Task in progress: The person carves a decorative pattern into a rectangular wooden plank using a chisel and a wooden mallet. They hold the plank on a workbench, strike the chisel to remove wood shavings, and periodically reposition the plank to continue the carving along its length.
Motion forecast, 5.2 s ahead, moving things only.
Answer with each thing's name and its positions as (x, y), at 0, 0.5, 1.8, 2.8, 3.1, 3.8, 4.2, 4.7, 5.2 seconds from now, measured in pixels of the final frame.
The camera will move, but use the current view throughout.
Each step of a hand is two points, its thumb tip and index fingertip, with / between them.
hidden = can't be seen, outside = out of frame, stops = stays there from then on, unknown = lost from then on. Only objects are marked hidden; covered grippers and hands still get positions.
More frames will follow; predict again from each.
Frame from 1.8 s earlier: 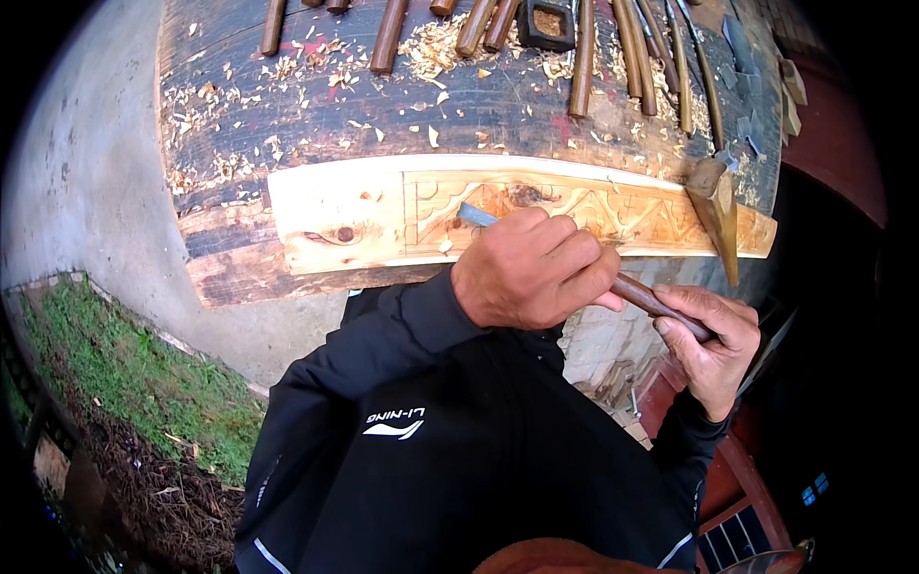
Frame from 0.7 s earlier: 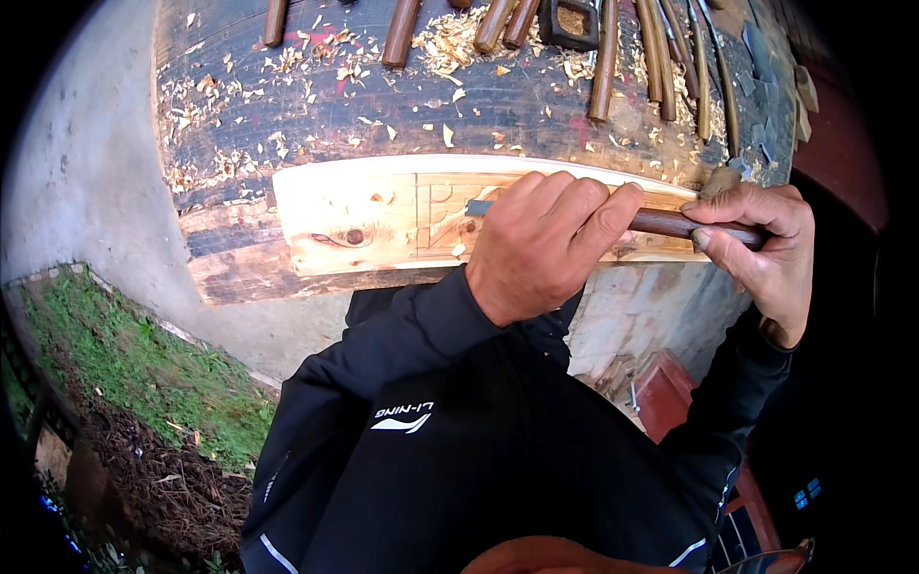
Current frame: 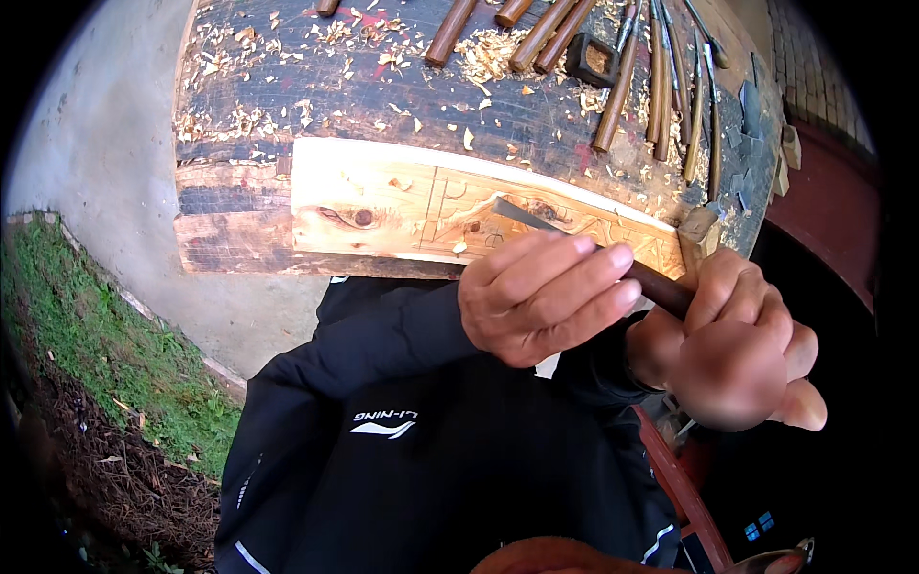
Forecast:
flat chisel with dark wooden handle: (646, 280) (621, 264) (638, 308) (635, 251) (631, 200) (629, 353) (614, 346) (631, 339) (618, 343)
left hand: (587, 300)/(622, 292) (555, 287)/(544, 213) (587, 298)/(610, 241) (567, 237)/(586, 202) (565, 237)/(566, 166) (576, 317)/(616, 301) (565, 326)/(605, 314) (465, 273)/(476, 254) (445, 248)/(442, 231)
right hand: (811, 431)/(750, 384) (818, 403)/(745, 361) (773, 470)/(710, 427) (832, 355)/(735, 343) (848, 203)/(762, 261) (716, 483)/(667, 442) (673, 409)/(631, 344) (685, 410)/(646, 339) (672, 393)/(627, 333)

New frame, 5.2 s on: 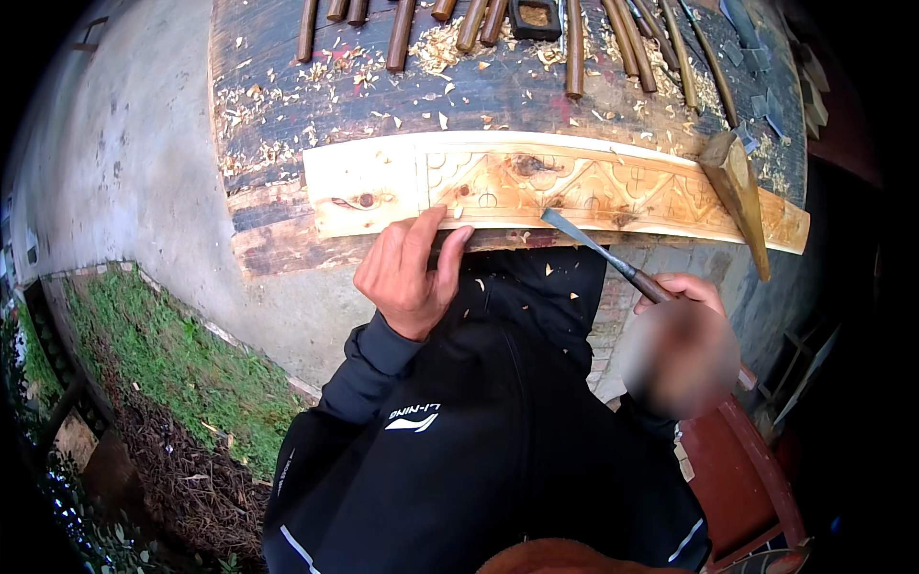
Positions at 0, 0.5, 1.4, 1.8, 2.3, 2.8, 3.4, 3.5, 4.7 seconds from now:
flat chisel with dark wooden handle: (649, 287) (615, 242) (554, 276) (536, 261) (518, 292) (515, 272) (557, 327) (569, 327) (445, 95)
left hand: (454, 225)/(439, 207) (407, 204)/(393, 197) (511, 239)/(529, 200) (500, 233)/(520, 194) (517, 238)/(519, 210) (515, 240)/(515, 211) (543, 273)/(553, 238) (548, 280)/(560, 241) (453, 154)/(447, 144)
right hand: (716, 331)/(663, 278) (614, 284)/(636, 239) (692, 470)/(620, 367) (690, 463)/(607, 346) (542, 442)/(551, 382) (507, 400)/(533, 375) (540, 505)/(555, 401) (565, 506)/(566, 393) outside/(414, 2)

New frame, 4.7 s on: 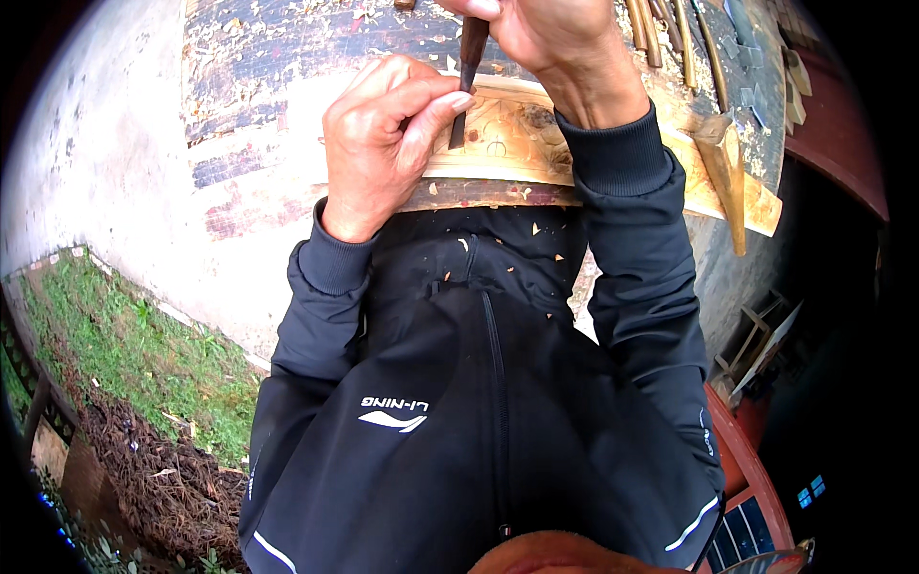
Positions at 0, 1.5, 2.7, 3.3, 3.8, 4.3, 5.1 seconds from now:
carved wooden plank: (538, 136) (603, 138) (617, 159) (618, 161) (614, 160) (624, 161) (657, 172)
flat chisel with dark wooden handle: (474, 32) (700, 128) (733, 277) (804, 199) (622, 12) stops
wooden mallet: (722, 169) (722, 169) (722, 169) (722, 169) (722, 169) (722, 169) (768, 137)
left hand: (460, 99)/(455, 88) (424, 88)/(431, 78) (409, 97)/(417, 84) (396, 108)/(402, 89) (401, 106)/(404, 91) (394, 103)/(399, 86) (391, 100)/(393, 84)

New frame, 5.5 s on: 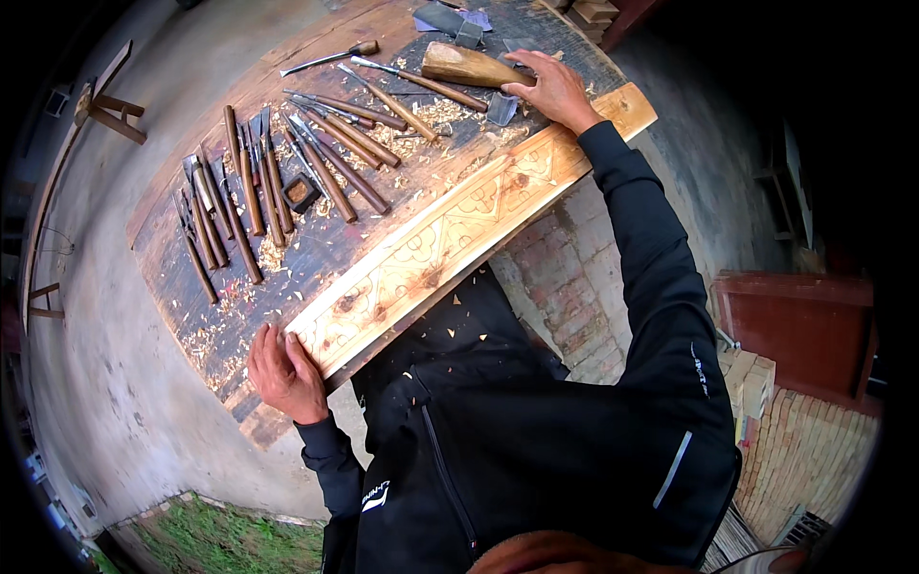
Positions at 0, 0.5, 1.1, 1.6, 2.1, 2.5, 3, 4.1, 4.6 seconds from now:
carved wooden plank: (467, 224) (463, 221) (477, 246) (468, 242) (473, 255) (460, 273) (431, 249) stops
left hand: (282, 341)/(271, 331) (307, 392)/(248, 361) (374, 444)/(301, 425) (293, 457)/(261, 438) (259, 457)/(247, 444) (283, 464)/(269, 440) (249, 434)/(229, 403) (358, 368)/(296, 318) (348, 370)/(290, 320)
right hand: (509, 81)/(512, 52) (611, 145)/(628, 137) (560, 183)/(540, 199) (558, 185)/(528, 203) (578, 179)/(559, 187) (558, 200)/(545, 219) (504, 143)/(522, 136) (495, 155)/(499, 149) (493, 158)/(497, 153)

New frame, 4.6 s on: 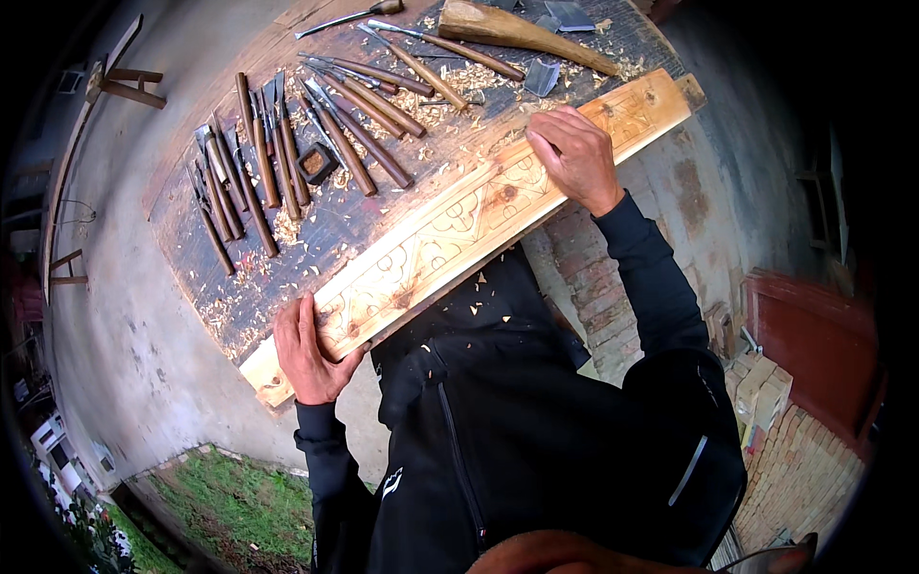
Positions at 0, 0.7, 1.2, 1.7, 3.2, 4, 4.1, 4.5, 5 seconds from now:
carved wooden plank: (462, 222) (454, 234) (439, 241) (428, 246) (440, 244) (479, 216) stops
flat chisel with dark wooden handle: (362, 135) (362, 135) (362, 135) (362, 135) (354, 68) (579, 110) (569, 113) (550, 120) (546, 119)
left hand: (366, 343)/(308, 293) (365, 337)/(312, 292) (367, 335)/(311, 289) (369, 332)/(311, 289) (400, 338)/(327, 286) (610, 211)/(549, 125) (609, 209)/(548, 125) (606, 198)/(548, 124) (612, 206)/(548, 123)
right hand: (533, 132)/(537, 127) (449, 97)/(458, 81) (453, 80)/(458, 65) (411, 132)/(431, 118) (365, 12)/(356, 10) (676, 69)/(624, 83) (672, 71)/(618, 84) (665, 73)/(604, 92) (664, 70)/(599, 86)

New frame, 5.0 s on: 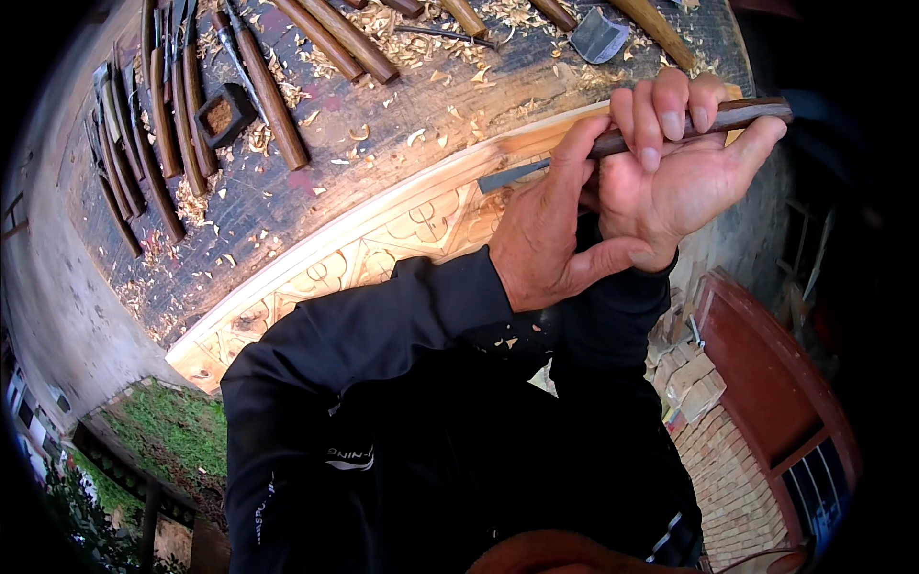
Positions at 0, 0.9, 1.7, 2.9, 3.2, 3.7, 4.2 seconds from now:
flat chisel with dark wooden handle: (620, 141) (612, 135) (599, 135) (604, 148) (614, 151) (613, 150) (643, 168)
left hand: (642, 267)/(599, 115) (649, 295)/(598, 108) (651, 277)/(600, 113) (642, 286)/(599, 123) (642, 291)/(602, 124) (643, 284)/(605, 123) (642, 314)/(629, 142)
right hand: (783, 140)/(705, 114) (780, 118)/(692, 103) (775, 113)/(687, 104) (775, 149)/(692, 129) (776, 150)/(696, 130) (779, 147)/(691, 132) (800, 184)/(739, 169)

